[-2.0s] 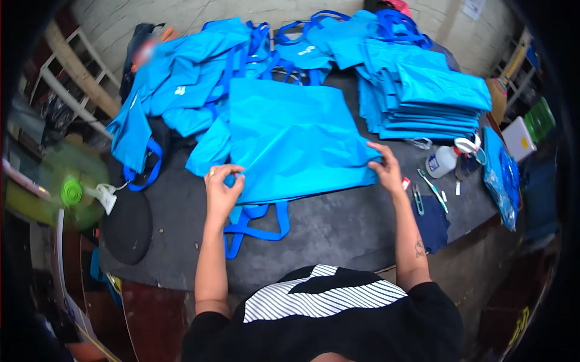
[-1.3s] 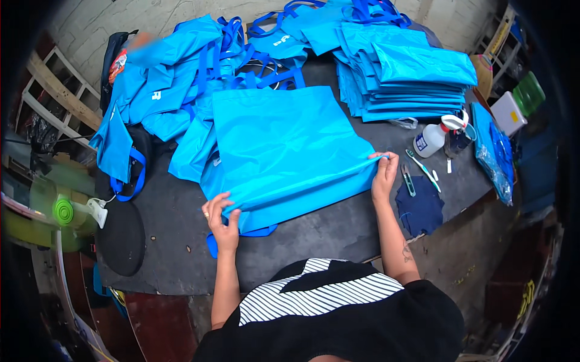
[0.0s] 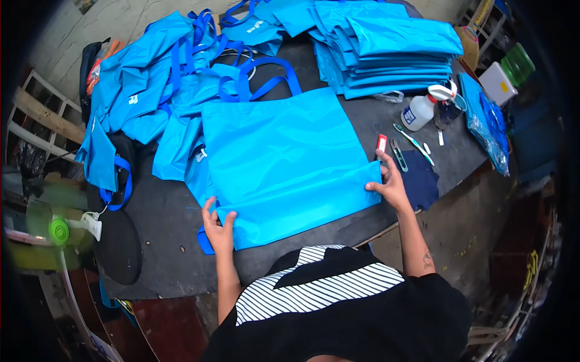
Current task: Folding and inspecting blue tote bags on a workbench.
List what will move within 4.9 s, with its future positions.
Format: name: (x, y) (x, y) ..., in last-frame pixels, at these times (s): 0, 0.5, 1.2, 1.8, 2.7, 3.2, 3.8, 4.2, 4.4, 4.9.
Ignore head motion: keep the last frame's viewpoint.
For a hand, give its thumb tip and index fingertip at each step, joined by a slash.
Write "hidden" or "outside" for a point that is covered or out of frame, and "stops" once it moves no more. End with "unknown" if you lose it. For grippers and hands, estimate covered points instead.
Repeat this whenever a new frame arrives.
blue tote bag: (283, 166) (294, 170) (296, 173) (291, 174) (300, 176) (304, 119) (205, 175) (154, 165) (140, 138) outside
left hand: (228, 212)/(216, 204) (232, 232)/(228, 227) (230, 239)/(228, 238) (266, 232)/(255, 216) (245, 234)/(232, 237) (151, 194)/(164, 165) (76, 157)/(97, 126) (20, 210)/(19, 170) unknown
right hand: (364, 187)/(372, 154) (382, 180)/(380, 180) (387, 202)/(390, 198) (377, 191)/(380, 177) (374, 198)/(387, 193) (408, 58)/(393, 52) (301, 154)/(271, 99) (267, 121)/(238, 99) (260, 90)/(236, 76) unknown

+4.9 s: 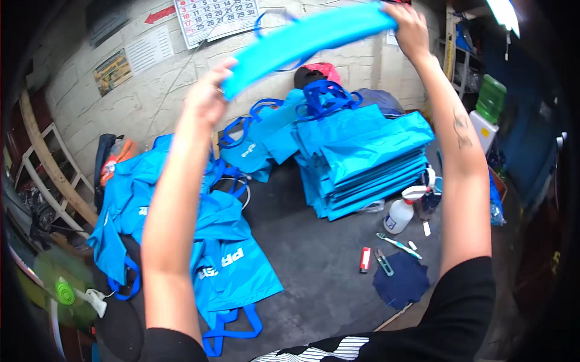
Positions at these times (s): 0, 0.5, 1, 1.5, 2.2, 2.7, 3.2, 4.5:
blue tote bag: (304, 41) (367, 145) (353, 155) stops
blue tote bag: (231, 267) (231, 267) (231, 267) (220, 277) (256, 275) (256, 280) (259, 275) (252, 268)
green thread snips: (384, 262) (384, 262) (384, 262) (391, 250) (319, 260) (340, 243) (332, 236) (276, 205)
left hand: (230, 74)/(236, 63) (336, 172)/(333, 158) (237, 224)/(239, 217) (246, 297)/(240, 280) (292, 271)/(288, 268) (284, 257)/(283, 246) (262, 243)/(250, 239) (290, 291)/(270, 282)
right hand: (397, 23)/(384, 13) (434, 148)/(424, 128) (402, 217)/(397, 201) (394, 253)/(397, 249) (310, 267)/(312, 262) (320, 243)/(326, 238) (325, 234)/(325, 234) (276, 214)/(276, 206)

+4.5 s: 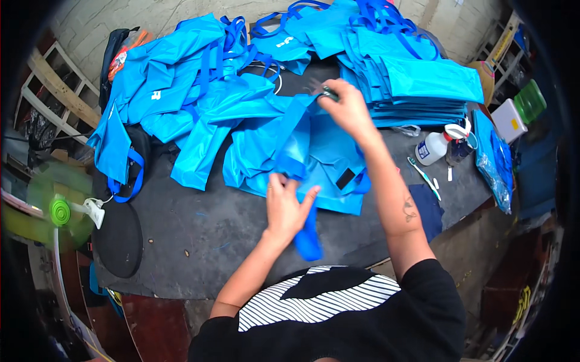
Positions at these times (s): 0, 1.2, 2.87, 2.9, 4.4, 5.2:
blue tote bag: (295, 154) (295, 194) stops
green thread snips: (325, 91) (369, 162) (364, 170) (364, 169) (369, 165) (372, 151)
left hand: (317, 194)/(297, 180) (332, 159)/(323, 154) (349, 168)/(339, 144) (349, 169)/(341, 144) (343, 161)/(344, 161) (342, 158)/(352, 145)
right hand: (321, 102)/(321, 94) (358, 168)/(361, 157) (356, 167)/(359, 166) (357, 166)/(360, 164) (360, 162)/(368, 160) (361, 155)/(365, 149)

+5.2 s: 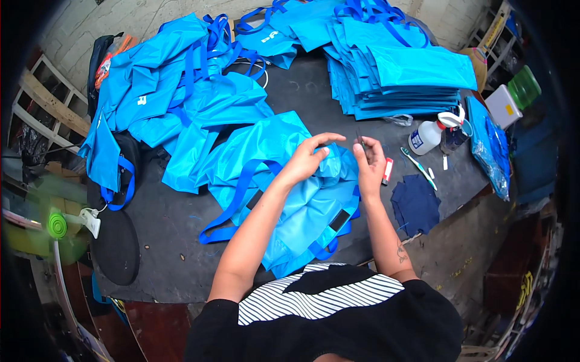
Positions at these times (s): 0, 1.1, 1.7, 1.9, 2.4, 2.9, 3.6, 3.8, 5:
blue tote bag: (283, 190) (282, 190) (283, 191) (284, 192) (281, 193) (283, 192) (282, 191) (282, 190) (299, 159)
green thread snips: (362, 144) (344, 157) (345, 158) (352, 148) (344, 153) (347, 148) (345, 153) (343, 153) (368, 147)
left hand: (331, 153)/(341, 139) (319, 142)/(320, 141) (320, 141)/(322, 141) (313, 141)/(312, 136) (327, 154)/(312, 153) (322, 146)/(322, 147) (325, 150)/(326, 148) (325, 147)/(326, 147) (265, 102)/(266, 95)
right hand: (351, 148)/(354, 143) (338, 162)/(342, 152) (339, 160)/(342, 153) (346, 151)/(349, 144) (336, 158)/(344, 149) (339, 153)/(349, 142) (343, 158)/(353, 153) (341, 156)/(350, 152) (347, 145)/(371, 138)

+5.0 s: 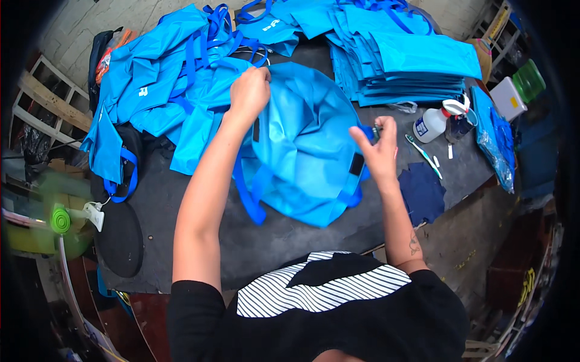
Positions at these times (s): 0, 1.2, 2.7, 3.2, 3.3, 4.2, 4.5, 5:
green thread snips: (374, 133) (308, 235) (325, 200) (317, 213) (315, 215) (315, 216) (321, 212) (330, 209)
left hand: (269, 88)/(270, 81) (267, 153)/(267, 130) (294, 213)/(298, 201) (291, 210)/(290, 208) (288, 208)/(288, 207) (283, 214)/(287, 203) (286, 214)/(292, 203) (293, 213)/(297, 200)
right hand: (353, 131)/(377, 124) (312, 228)/(298, 217) (318, 205)/(325, 193) (317, 218)/(321, 207) (315, 219)/(318, 210) (308, 218)/(311, 212) (315, 214)/(319, 208) (323, 212)/(326, 206)

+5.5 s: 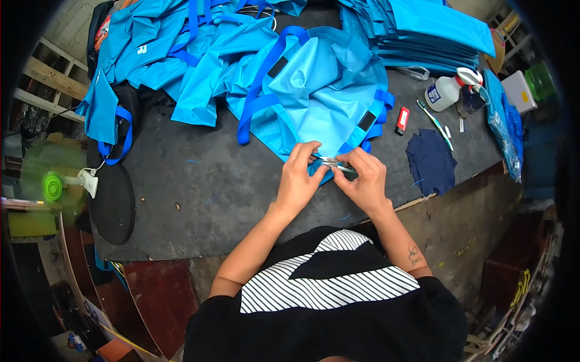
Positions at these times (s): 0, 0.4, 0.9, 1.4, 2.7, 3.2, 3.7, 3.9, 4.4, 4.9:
green thread snips: (335, 164) (343, 162) (343, 158) (332, 163) (345, 154) (339, 175) (340, 173) (345, 170) (343, 134) (325, 137)
left hand: (326, 167)/(320, 145) (325, 167)/(317, 145) (320, 165)/(314, 152) (312, 162)/(309, 157) (322, 181)/(328, 155) (318, 173)/(313, 164) (319, 169)/(312, 166) (320, 168)/(313, 166) (304, 146)/(300, 133) (304, 138)/(301, 135)
right hand: (338, 168)/(343, 161) (340, 166)/(346, 160) (340, 159)/(344, 153) (327, 167)/(328, 164) (347, 159)/(347, 153) (336, 176)/(340, 169) (335, 173)/(339, 168) (336, 168)/(336, 167) (332, 140)/(342, 128) (325, 146)/(330, 132)

